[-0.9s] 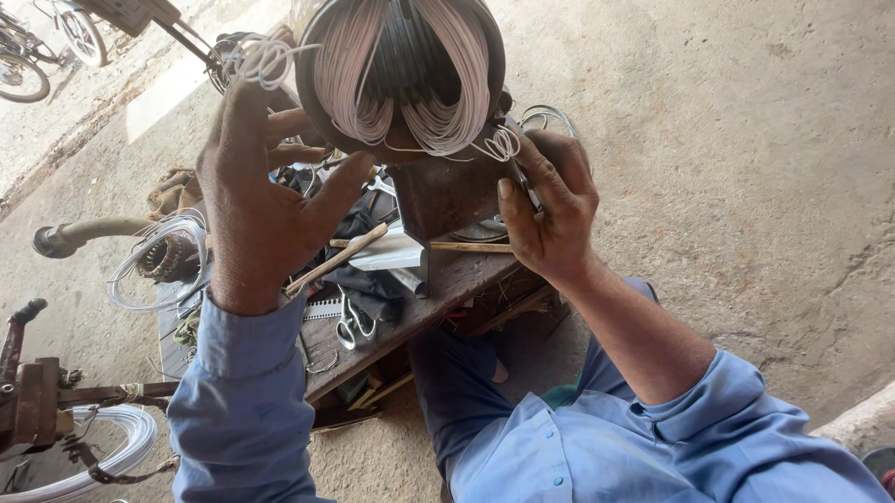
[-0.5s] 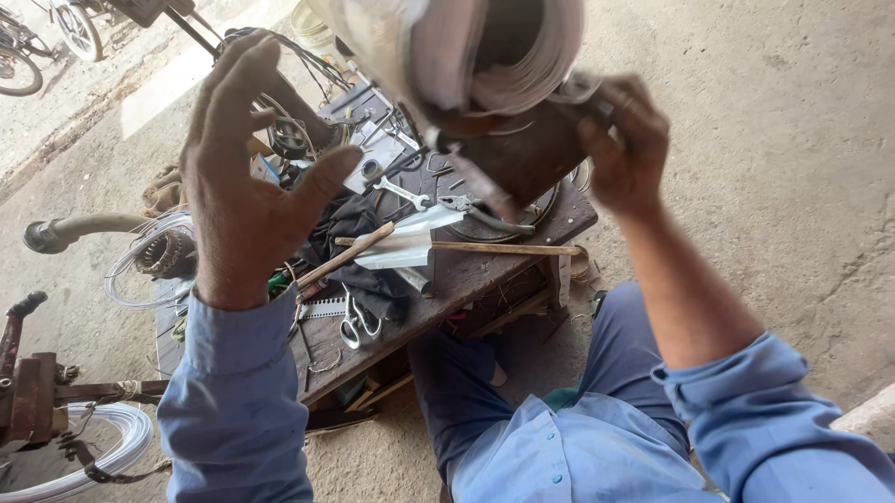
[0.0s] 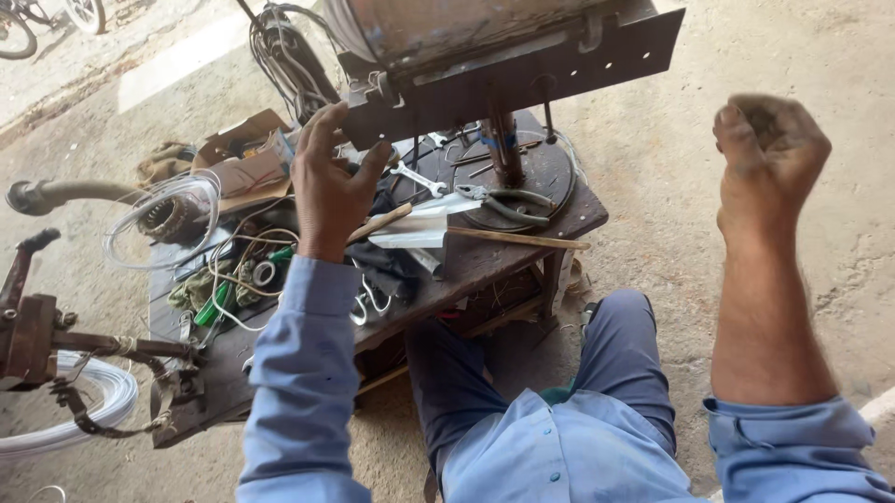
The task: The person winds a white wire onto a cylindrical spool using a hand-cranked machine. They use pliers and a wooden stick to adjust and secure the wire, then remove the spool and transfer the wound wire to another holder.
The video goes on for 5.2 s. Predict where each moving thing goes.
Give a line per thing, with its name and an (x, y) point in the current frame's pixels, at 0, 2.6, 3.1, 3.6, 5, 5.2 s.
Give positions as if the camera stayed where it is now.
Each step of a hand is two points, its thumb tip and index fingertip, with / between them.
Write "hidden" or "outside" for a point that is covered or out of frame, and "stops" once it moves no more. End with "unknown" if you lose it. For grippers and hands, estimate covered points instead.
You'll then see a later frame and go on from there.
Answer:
cylindrical motor stator with white windings on swivel cradle: (482, 35) (486, 66) (479, 78) (486, 85) (479, 86) (479, 88)
left hand: (379, 142)/(339, 107) (489, 167)/(426, 100) (483, 160)/(398, 119) (468, 135)/(464, 97) (488, 141)/(483, 106) (495, 184)/(478, 126)

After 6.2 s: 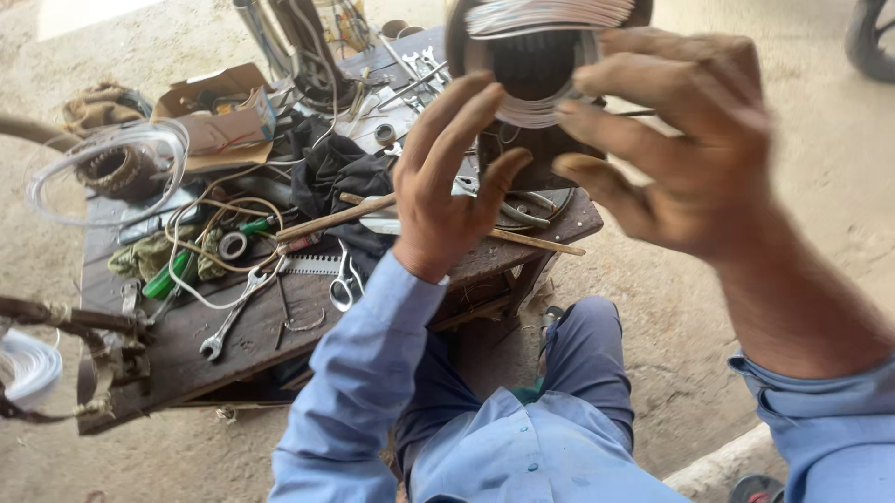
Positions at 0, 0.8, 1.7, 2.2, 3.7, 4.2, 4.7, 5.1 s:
cylindrical motor stator with white windings on swivel cradle: (538, 59) (557, 32) (532, 36) (526, 36) (534, 42) (541, 57) (536, 135) (536, 135)
left hand: (519, 148)/(487, 91) (502, 169)/(479, 91) (464, 143)/(435, 93) (482, 103)/(453, 70) outside (512, 12)/outside (298, 203)/(293, 197) (253, 319)/(247, 320)
right hand: (570, 155)/(601, 151) (611, 174)/(655, 177) (527, 158)/(539, 145) (546, 131)/(539, 91) (545, 17)/outside unknown

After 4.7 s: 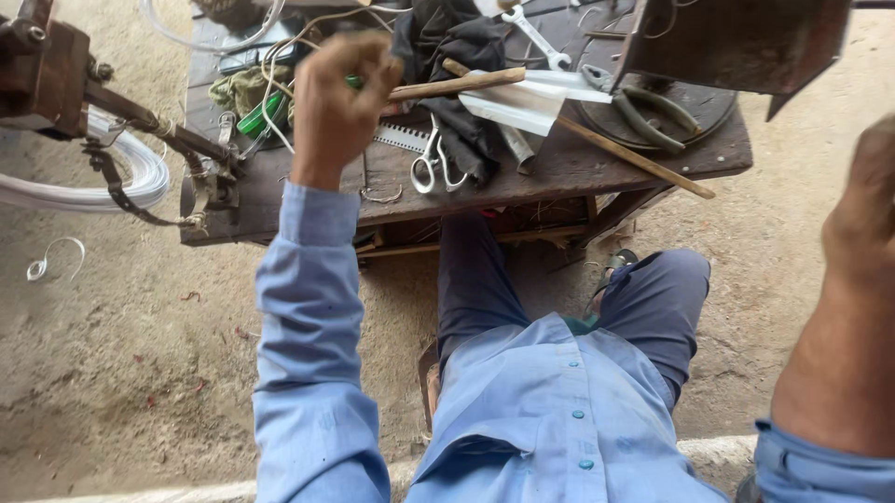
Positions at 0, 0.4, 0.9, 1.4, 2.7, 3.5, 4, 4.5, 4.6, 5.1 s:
cylindrical motor stator with white windings on swivel cradle: (741, 35) (741, 35) (741, 35) (741, 35) (741, 35) outside outside outside outside outside
thin dark metal rod: (361, 162) (361, 162) (361, 162) (375, 154) (382, 146) outside hidden hidden hidden hidden
left hand: (397, 60)/(393, 51) (331, 180)/(326, 180) (379, 180)/(360, 179) (362, 130)/(354, 137) (403, 82)/(415, 70) outside outside outside outside outside
right hand: (841, 149)/(835, 146) (671, 236)/(678, 234) (585, 262)/(591, 249) (575, 282)/(581, 267) (567, 241)/(568, 220) (682, 34)/(715, 49) outside outside outside outside

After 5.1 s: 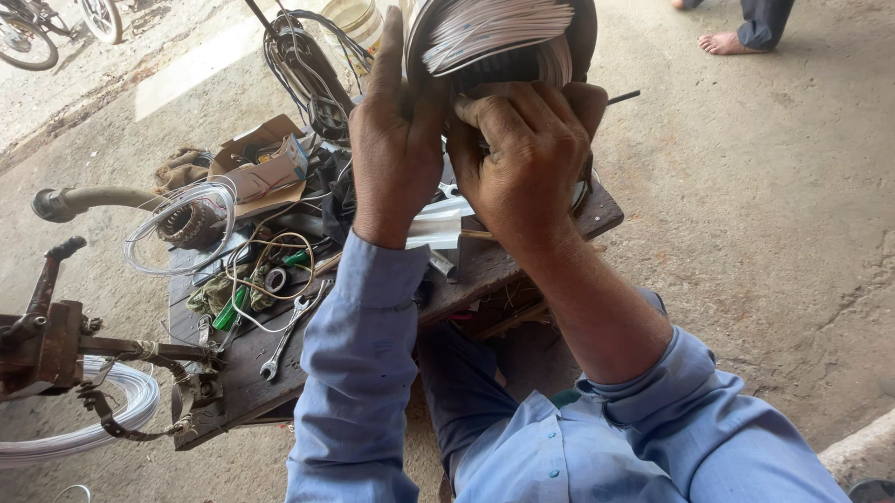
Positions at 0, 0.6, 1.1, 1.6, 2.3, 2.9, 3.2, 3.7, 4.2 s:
cylindrical motor stator with white windings on swivel cradle: (501, 53) (493, 37) (500, 54) (488, 79) stops
thick wooden stick: (326, 264) (326, 264) (326, 264) (389, 227) (379, 231) (492, 307) (476, 245) (464, 249) (453, 250)
metal pliers with dark handles: (529, 204) (529, 204) (529, 204) (529, 204) (514, 199) (531, 206) (564, 237) outside (519, 431)
left hand: (437, 78)/(388, 11) (409, 116)/(388, 27) (446, 90)/outside (383, 220)/(371, 208) (418, 224)/(423, 211) (583, 329)/(539, 312) (571, 291)/(535, 260) (552, 303)/(514, 247) (542, 299)/(504, 242)
right hand: (457, 115)/(467, 117) (446, 89)/(454, 82) (452, 142)/(464, 126) (550, 258)/(562, 246) (504, 219)/(520, 200) (528, 215)/(540, 199) (559, 268)/(569, 234) (545, 447)/outside (522, 455)/(499, 455)

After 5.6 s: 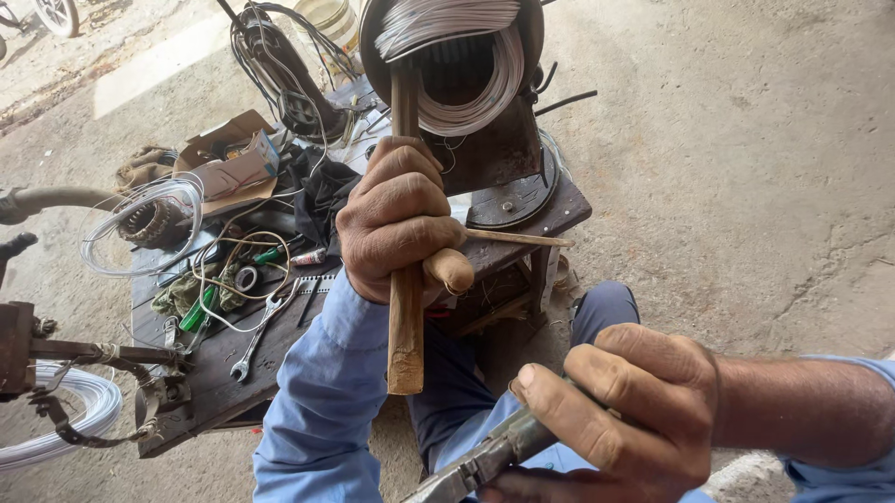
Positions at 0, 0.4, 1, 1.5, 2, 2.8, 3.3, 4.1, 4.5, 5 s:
thick wooden stick: (406, 231) (398, 260) (413, 229) (408, 229) (411, 226) (403, 224) (411, 223) (412, 235) (410, 235) (416, 230)
metal pliers with dark handles: (489, 458) (491, 460) (463, 394) (492, 473) (511, 480) (470, 430) (478, 416) (463, 379) (469, 384) (506, 434)
left hand: (480, 300)/(457, 235) (477, 361)/(464, 272) (497, 284)/(464, 238) (496, 233)/(452, 235) (495, 228)/(453, 232) (489, 228)/(450, 229) (495, 220)/(458, 223) (467, 165)/(446, 176) (452, 162)/(440, 175) (460, 155)/(447, 172)
right hand: (498, 446)/(479, 471) (497, 430)/(469, 475) (492, 407)/(458, 422) (505, 404)/(467, 441) (502, 428)/(512, 409) (491, 414)/(460, 423) (497, 410)/(472, 420) (487, 383)/(461, 384) (499, 370)/(486, 371) (510, 418)/(531, 390)

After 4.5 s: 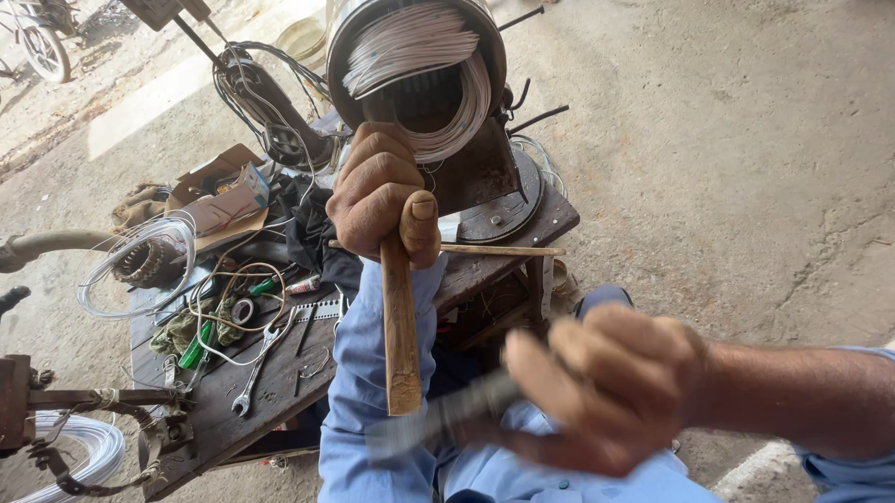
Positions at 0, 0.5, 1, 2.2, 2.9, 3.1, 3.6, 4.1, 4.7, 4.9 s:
cylindrical motor stator with white windings on swivel cradle: (415, 77) (415, 77) (415, 77) (415, 77) (415, 77) (415, 77) (415, 77) (415, 77) (423, 96) (425, 95)
thick wooden stick: (396, 263) (401, 258) (401, 258) (397, 251) (401, 255) (376, 342) (323, 219) hidden hidden hidden
metal pliers with dark handles: (461, 411) (502, 460) (467, 403) (475, 418) (480, 456) (516, 464) (491, 219) (475, 223) stops
left hand: (430, 189)/(422, 200) (437, 182)/(428, 197) (436, 180)/(428, 196) (438, 172)/(428, 191) (444, 186)/(431, 202) (410, 292)/(405, 279) (334, 218)/(308, 209) (415, 193)/(384, 150) (430, 158)/(435, 121) (431, 157)/(440, 126)
right hand: (493, 393)/(478, 397) (506, 442)/(525, 412) (505, 430)/(495, 412) (494, 408)/(475, 421) (510, 450)/(478, 462) (527, 451)/(500, 472) (505, 239)/(486, 200) (473, 253)/(490, 237) (473, 134)/(455, 117) (479, 127)/(460, 121)

